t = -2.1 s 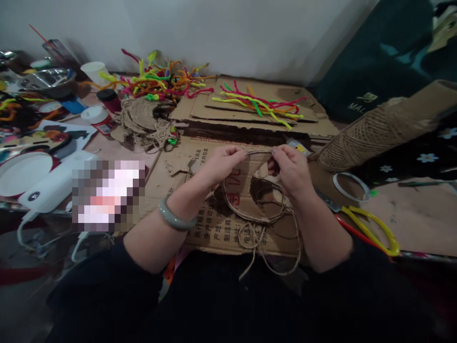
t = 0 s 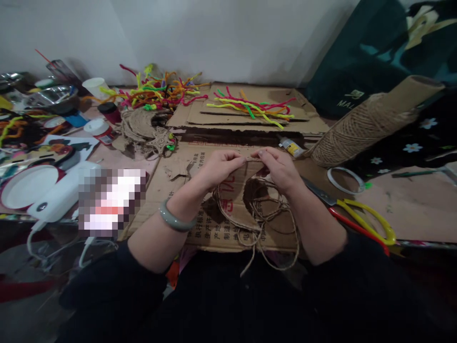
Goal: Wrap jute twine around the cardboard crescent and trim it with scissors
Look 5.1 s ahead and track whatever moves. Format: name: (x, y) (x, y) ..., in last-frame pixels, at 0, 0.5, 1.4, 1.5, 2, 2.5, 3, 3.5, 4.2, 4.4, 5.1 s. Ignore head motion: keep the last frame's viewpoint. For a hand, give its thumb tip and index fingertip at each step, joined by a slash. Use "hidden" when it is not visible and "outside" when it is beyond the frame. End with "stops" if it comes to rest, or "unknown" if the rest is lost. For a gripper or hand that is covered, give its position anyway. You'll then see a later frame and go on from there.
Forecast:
left hand: (246, 161)/(245, 167) (247, 161)/(245, 167) (248, 164)/(246, 173) (247, 165)/(245, 172) (247, 164)/(244, 171) (249, 172)/(244, 180) (249, 171)/(244, 180) (250, 171)/(244, 180) (249, 164)/(250, 170) (246, 166)/(248, 169) (246, 171)/(252, 174)
right hand: (253, 149)/(252, 159) (324, 197)/(321, 192) (256, 163)/(255, 168) (256, 164)/(254, 169) (279, 147)/(277, 157) (259, 169)/(258, 174) (261, 163)/(262, 172) (266, 160)/(268, 167) (260, 165)/(254, 167) (260, 165)/(255, 167) (256, 170)/(250, 172)

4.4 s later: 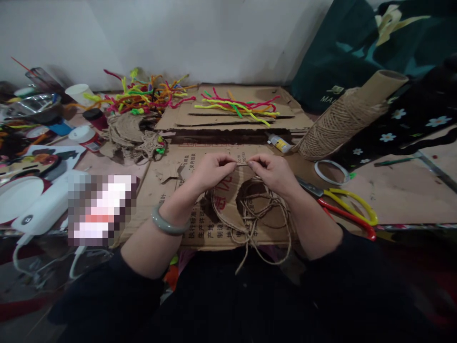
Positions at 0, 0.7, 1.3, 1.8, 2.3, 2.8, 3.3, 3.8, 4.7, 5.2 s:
cardboard crescent with red print: (225, 191) (225, 193) (225, 187) (225, 187) (226, 185) (229, 179) (233, 160) (233, 157) (233, 158) (235, 180)
left hand: (235, 165)/(238, 167) (236, 169)/(242, 172) (235, 163)/(234, 170) (236, 167)/(237, 174) (239, 163)/(237, 173) (234, 163)/(233, 174) (223, 147)/(224, 158) (218, 146)/(221, 156) (219, 147)/(221, 158) (236, 166)/(236, 177)
right hand: (249, 163)/(244, 165) (245, 168)/(240, 171) (250, 162)/(247, 166) (247, 166)/(244, 169) (247, 166)/(245, 171) (257, 154)/(252, 163) (267, 138)/(264, 157) (274, 138)/(264, 156) (266, 144)/(263, 161) (245, 166)/(248, 174)

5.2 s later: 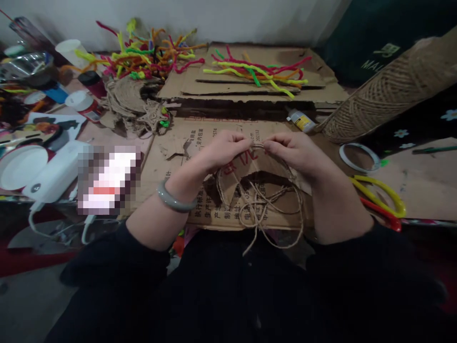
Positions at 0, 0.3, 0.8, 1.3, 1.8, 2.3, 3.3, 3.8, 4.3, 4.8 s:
cardboard crescent with red print: (247, 160) (254, 150) (258, 149) (286, 116) (288, 114) (294, 114) (288, 116) (286, 117) (286, 117) (274, 128)
left hand: (249, 144)/(248, 156) (250, 135)/(244, 150) (251, 132)/(244, 149) (239, 115)/(234, 133) (237, 130)/(239, 137) (241, 120)/(241, 131) (242, 121)/(240, 135) (243, 120)/(240, 136) (233, 97)/(237, 130) (243, 116)/(237, 135)
right hand: (260, 144)/(262, 153) (270, 137)/(272, 146) (272, 133)/(272, 141) (311, 107)/(308, 115) (310, 108)/(307, 116) (310, 106)/(307, 116) (305, 106)/(303, 119) (302, 109)/(300, 120) (306, 106)/(300, 119) (290, 119)/(287, 131)

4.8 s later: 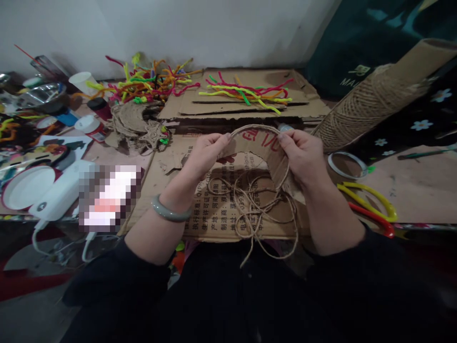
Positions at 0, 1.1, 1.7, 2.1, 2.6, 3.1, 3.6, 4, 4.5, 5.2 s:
cardboard crescent with red print: (263, 143) (248, 160) (241, 174) (241, 176) (243, 174) (244, 174) (249, 165) (249, 166) (248, 169) (257, 156)
left hand: (234, 134)/(230, 150) (235, 139)/(226, 159) (244, 151)/(230, 166) (243, 154)/(232, 168) (245, 157)/(245, 158) (241, 159)/(244, 163) (237, 150)/(234, 157) (237, 145)/(237, 152) (237, 151)/(234, 155) (234, 136)/(225, 149)
right hand: (277, 135)/(276, 144) (261, 150)/(260, 159) (251, 161)/(251, 168) (249, 163)/(250, 171) (251, 160)/(255, 169) (251, 160)/(257, 170) (259, 150)/(262, 162) (259, 152)/(257, 159) (257, 154)/(255, 161) (268, 144)/(266, 150)

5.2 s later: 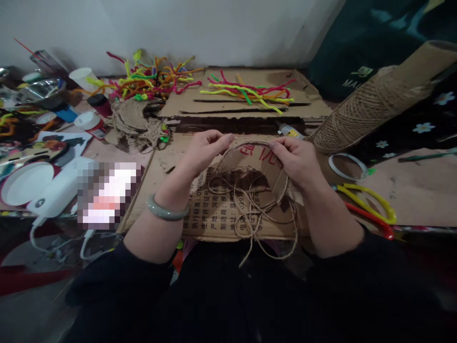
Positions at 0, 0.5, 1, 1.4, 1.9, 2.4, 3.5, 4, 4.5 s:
cardboard crescent with red print: (258, 156) (263, 153) (266, 151) (266, 150) (267, 150) (267, 151) (264, 149) (266, 187) (268, 187)
length of jute twine: (258, 210) (259, 210) (259, 209) (259, 209) (258, 209) (258, 209) (258, 209) (256, 229) (256, 228)
left hand: (236, 135)/(227, 148) (235, 142)/(224, 157) (235, 147)/(227, 162) (233, 133)/(229, 154) (230, 148)/(234, 153) (228, 150)/(231, 157) (229, 135)/(231, 134) (246, 155)/(249, 158) (243, 157)/(247, 154)
right hand: (270, 144)/(267, 150) (274, 140)/(270, 148) (276, 138)/(273, 145) (278, 136)/(277, 144) (277, 136)/(276, 145) (278, 138)/(275, 145) (274, 138)/(274, 145) (254, 158)/(251, 157) (259, 154)/(255, 157)

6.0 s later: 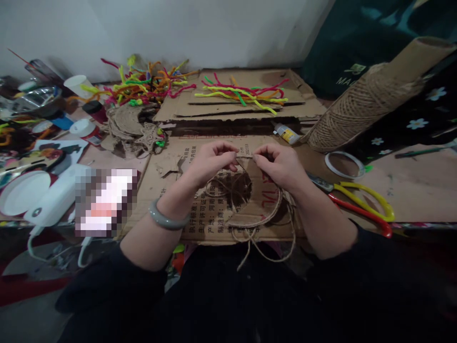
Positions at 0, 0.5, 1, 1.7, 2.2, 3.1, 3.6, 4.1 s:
cardboard crescent with red print: (265, 189) (264, 191) (264, 189) (263, 188) (261, 182) (261, 175) (257, 179) (251, 181)
length of jute twine: (253, 232) (254, 233) (254, 232) (254, 231) (255, 228) (256, 221) stops
left hand: (235, 157)/(238, 154) (234, 161)/(237, 162) (238, 160)/(242, 160) (236, 158)/(240, 157) (232, 154)/(235, 153) (235, 145)/(231, 149) (232, 145)/(232, 150) (234, 148)/(232, 155)
right hand: (253, 157)/(251, 160) (251, 161)/(249, 163) (250, 158)/(249, 162) (250, 155)/(247, 162) (257, 147)/(251, 158) (260, 148)/(258, 154) (257, 150)/(255, 156) (253, 151)/(253, 158)

